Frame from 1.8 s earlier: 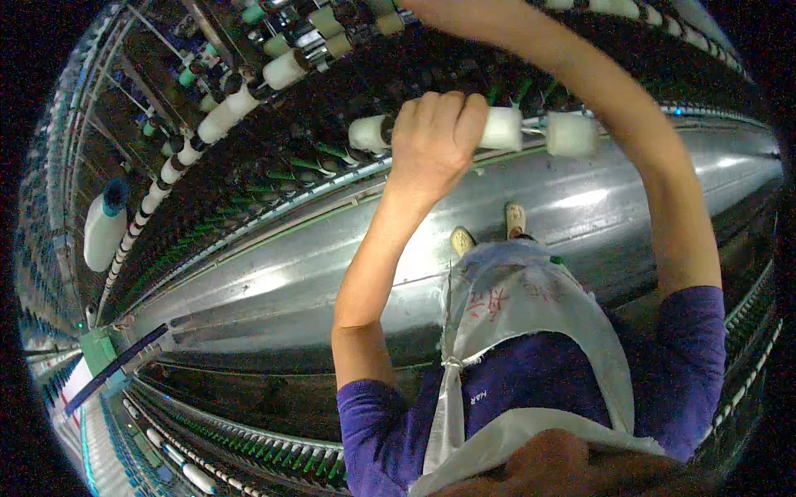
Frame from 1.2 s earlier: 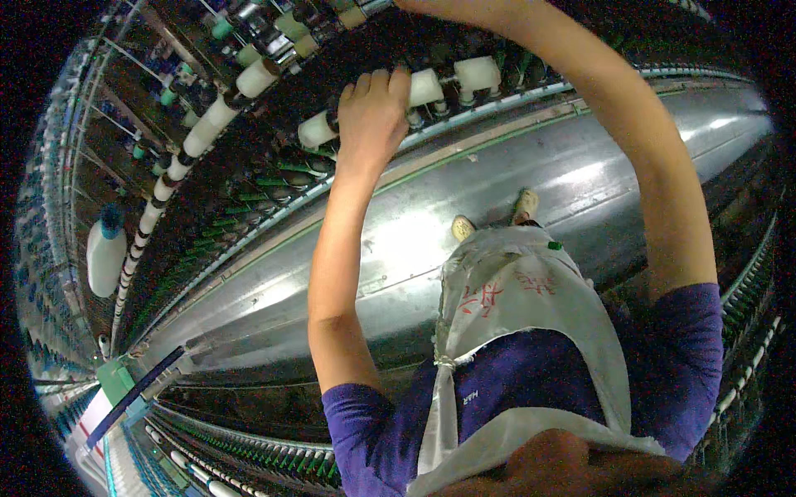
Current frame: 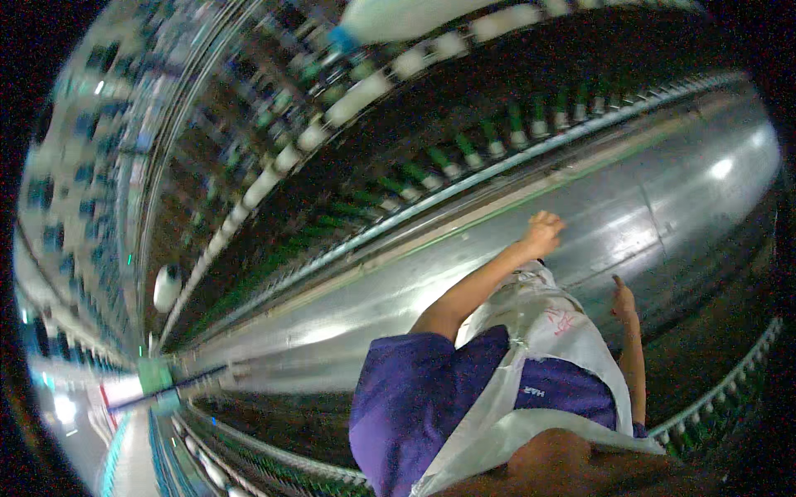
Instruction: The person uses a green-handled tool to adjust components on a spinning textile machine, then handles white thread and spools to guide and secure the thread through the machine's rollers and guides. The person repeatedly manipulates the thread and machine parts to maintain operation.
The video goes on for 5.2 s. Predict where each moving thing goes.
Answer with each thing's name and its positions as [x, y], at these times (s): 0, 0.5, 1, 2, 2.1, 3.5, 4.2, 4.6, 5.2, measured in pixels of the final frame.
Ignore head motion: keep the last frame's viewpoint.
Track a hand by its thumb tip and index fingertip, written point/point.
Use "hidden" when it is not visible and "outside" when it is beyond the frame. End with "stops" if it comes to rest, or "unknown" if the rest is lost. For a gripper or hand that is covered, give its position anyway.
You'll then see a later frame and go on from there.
green bobbin tube with white yarn: hidden [561, 129] [512, 150] [472, 243] [472, 244] [380, 306] [381, 287] [387, 283] [423, 222]
left hand: [556, 240]/[561, 227] [581, 229]/[583, 219] [520, 143]/[498, 136] [423, 221]/[448, 210] [424, 221]/[448, 210] [377, 295]/[378, 297] [381, 281]/[370, 278] [389, 279]/[374, 276] [430, 224]/[424, 211]
right hand: [617, 292]/[615, 282] [607, 329]/[613, 302] [619, 279]/[614, 268] [502, 248]/[500, 243] [497, 249]/[495, 243] [523, 201]/[525, 189] [510, 198]/[508, 183] [515, 195]/[520, 188] [503, 169]/[503, 166]

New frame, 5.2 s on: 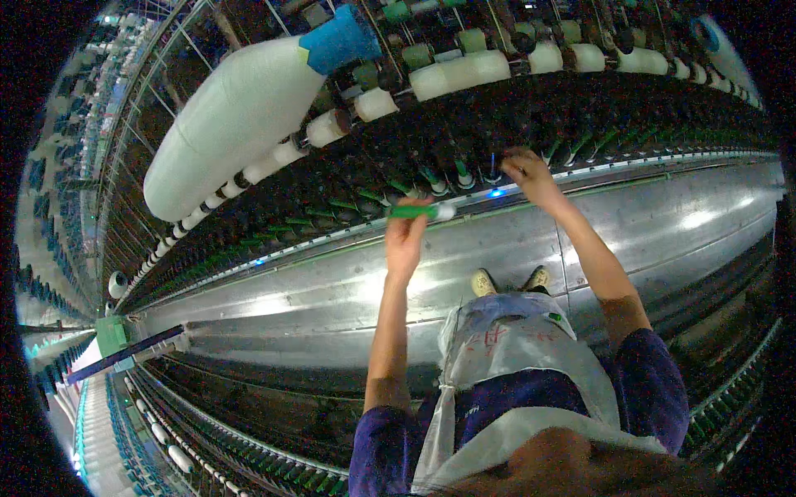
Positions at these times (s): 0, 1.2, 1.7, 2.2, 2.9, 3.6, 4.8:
white segmented clearer roller: [460, 75] [464, 68] [521, 219] [474, 201] [448, 65] hidden hidden
green bobbin tube with white yarn: [420, 212] [493, 179] [493, 179] [493, 179] [493, 179] [493, 179] [504, 158]
left hand: [422, 214]/[418, 199] [470, 87]/[470, 58] [505, 228]/[516, 211] [463, 217]/[472, 195] [465, 67]/[466, 44] [489, 195]/[492, 192] [500, 128]/[482, 119]
right hand: [507, 170]/[505, 166] [504, 187]/[504, 184] [465, 68]/[472, 57] [486, 47]/[484, 28] [515, 204]/[508, 191] [475, 284]/[471, 278] [550, 293]/[550, 280]

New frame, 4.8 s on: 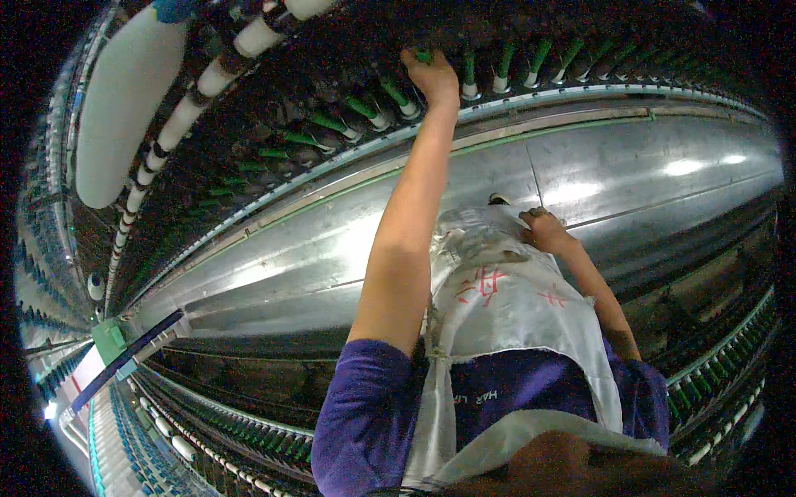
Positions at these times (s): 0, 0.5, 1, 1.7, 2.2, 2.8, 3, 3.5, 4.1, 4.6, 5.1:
green bobbin tube with white yarn: [428, 67] [402, 166] [387, 168] [396, 182] [392, 171] [332, 229] [311, 235] [307, 230] [307, 211] [393, 99] [451, 87]
left hand: [435, 45]/[413, 39] [353, 113]/[374, 115] [351, 130]/[365, 125] [380, 121]/[383, 124] [369, 134]/[377, 129] [351, 223]/[344, 208] [304, 221]/[305, 221] [313, 226]/[300, 216] [307, 205]/[293, 198] [399, 108]/[390, 85] [461, 89]/[444, 84]
right hand: [523, 232]/[522, 217] [479, 188]/[477, 186] [454, 181]/[447, 182] [450, 202]/[458, 193] [459, 138]/[462, 147] [527, 128]/[524, 118] [478, 132]/[474, 117] [471, 127]/[470, 119] [468, 116]/[466, 105] [450, 74]/[448, 79] outside

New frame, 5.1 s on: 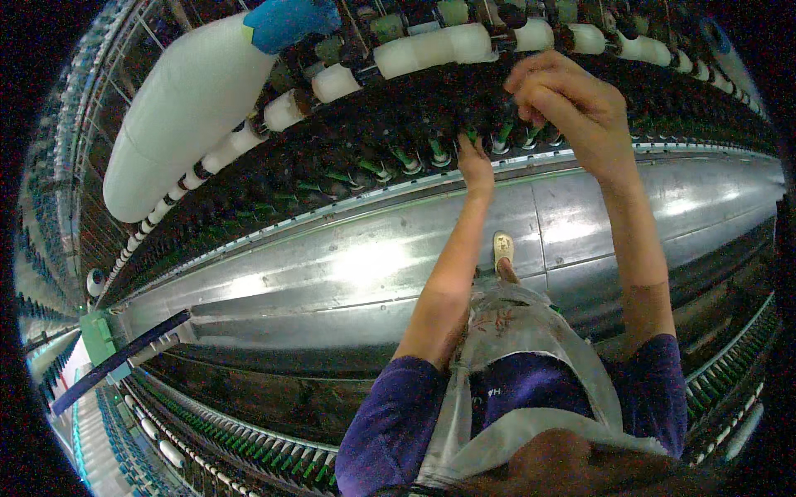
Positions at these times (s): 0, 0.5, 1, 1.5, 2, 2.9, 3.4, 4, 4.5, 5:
white segmented clearer roller: [433, 50] [436, 48] [473, 205] [434, 190] [441, 23] [447, 52] stops
small metal pick on a white cord: hidden hidden hidden hidden hidden [623, 170] outside outside outside outside
left hand: [479, 143]/[463, 135] [445, 63]/[452, 27] [472, 198]/[485, 178] [426, 191]/[439, 168] [423, 29]/[428, 4] [421, 120]/[402, 90] [490, 228]/[494, 213] [453, 250]/[455, 242] [445, 256]/[444, 252] [450, 257]/[451, 250]
right hand: [527, 86]/[511, 90] [480, 172]/[479, 171] [448, 38]/[450, 28] [460, 45]/[467, 26] [487, 290]/[456, 298] [630, 182]/[624, 171] outside outside outside outside

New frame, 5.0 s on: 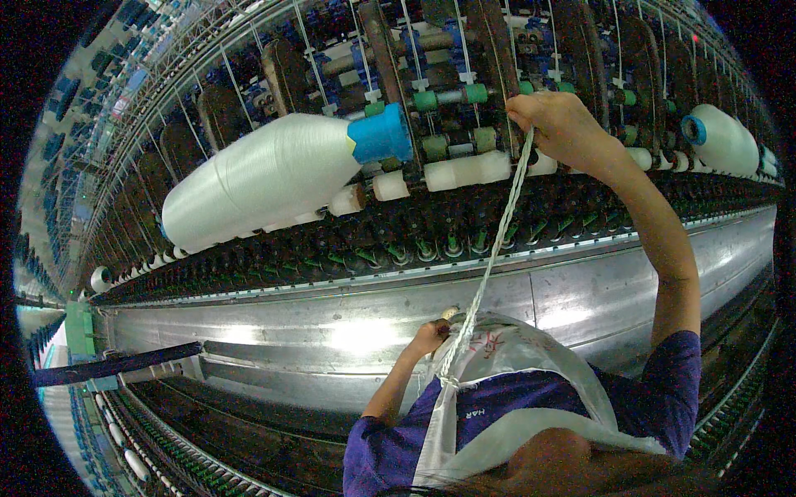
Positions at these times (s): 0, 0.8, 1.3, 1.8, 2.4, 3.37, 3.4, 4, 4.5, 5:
green bobbin tube with white yarn: hidden hidden hidden hidden [244, 272] [219, 268] [212, 275] [208, 319] [209, 326] [211, 329]
small metal pick on a white cord: [515, 111] [511, 117] [434, 252] hidden hidden hidden hidden hidden hidden hidden
left hand: [449, 334]/[451, 328] [484, 339]/[483, 339] [365, 368]/[357, 361] [291, 365]/[287, 356] [259, 351]/[258, 344] [222, 264]/[218, 259] [214, 268]/[210, 262] [203, 299]/[207, 295] [204, 306]/[208, 302] [207, 308]/[211, 306]
right hand: [517, 117]/[519, 112] [513, 122]/[517, 118] [455, 256]/[448, 247] [263, 316]/[256, 309] [264, 312]/[271, 314] [222, 291]/[226, 277] [214, 282]/[218, 266] [185, 266]/[178, 256] [189, 204]/[188, 197] [183, 202]/[187, 194]

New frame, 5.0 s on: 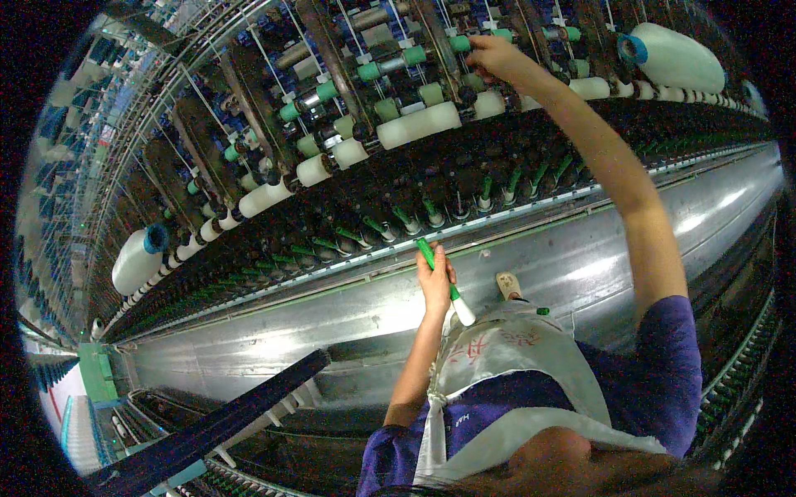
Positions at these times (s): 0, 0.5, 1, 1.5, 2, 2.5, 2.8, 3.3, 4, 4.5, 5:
green bobbin tube with white yarn: [445, 282] [457, 277] [443, 283] [439, 292] [425, 317] [428, 317] [432, 312] [395, 284] [383, 283] [381, 283] [391, 269]
left hand: [437, 249]/[437, 246] [456, 246]/[455, 244] [438, 250]/[437, 248] [431, 260]/[431, 258] [415, 288]/[415, 288] [421, 288]/[421, 287] [425, 283]/[425, 283] [369, 268]/[365, 265] [349, 273]/[361, 266] [355, 265]/[359, 268] [361, 249]/[364, 249]
right hand: [468, 59]/[459, 56] [472, 64]/[458, 43] [509, 136]/[500, 112] [506, 227]/[493, 203] [475, 238]/[469, 214] [472, 238]/[464, 221] [464, 236]/[466, 235] [466, 229]/[465, 224] [457, 266]/[463, 263] [434, 284]/[427, 291] [395, 84]/[378, 73]

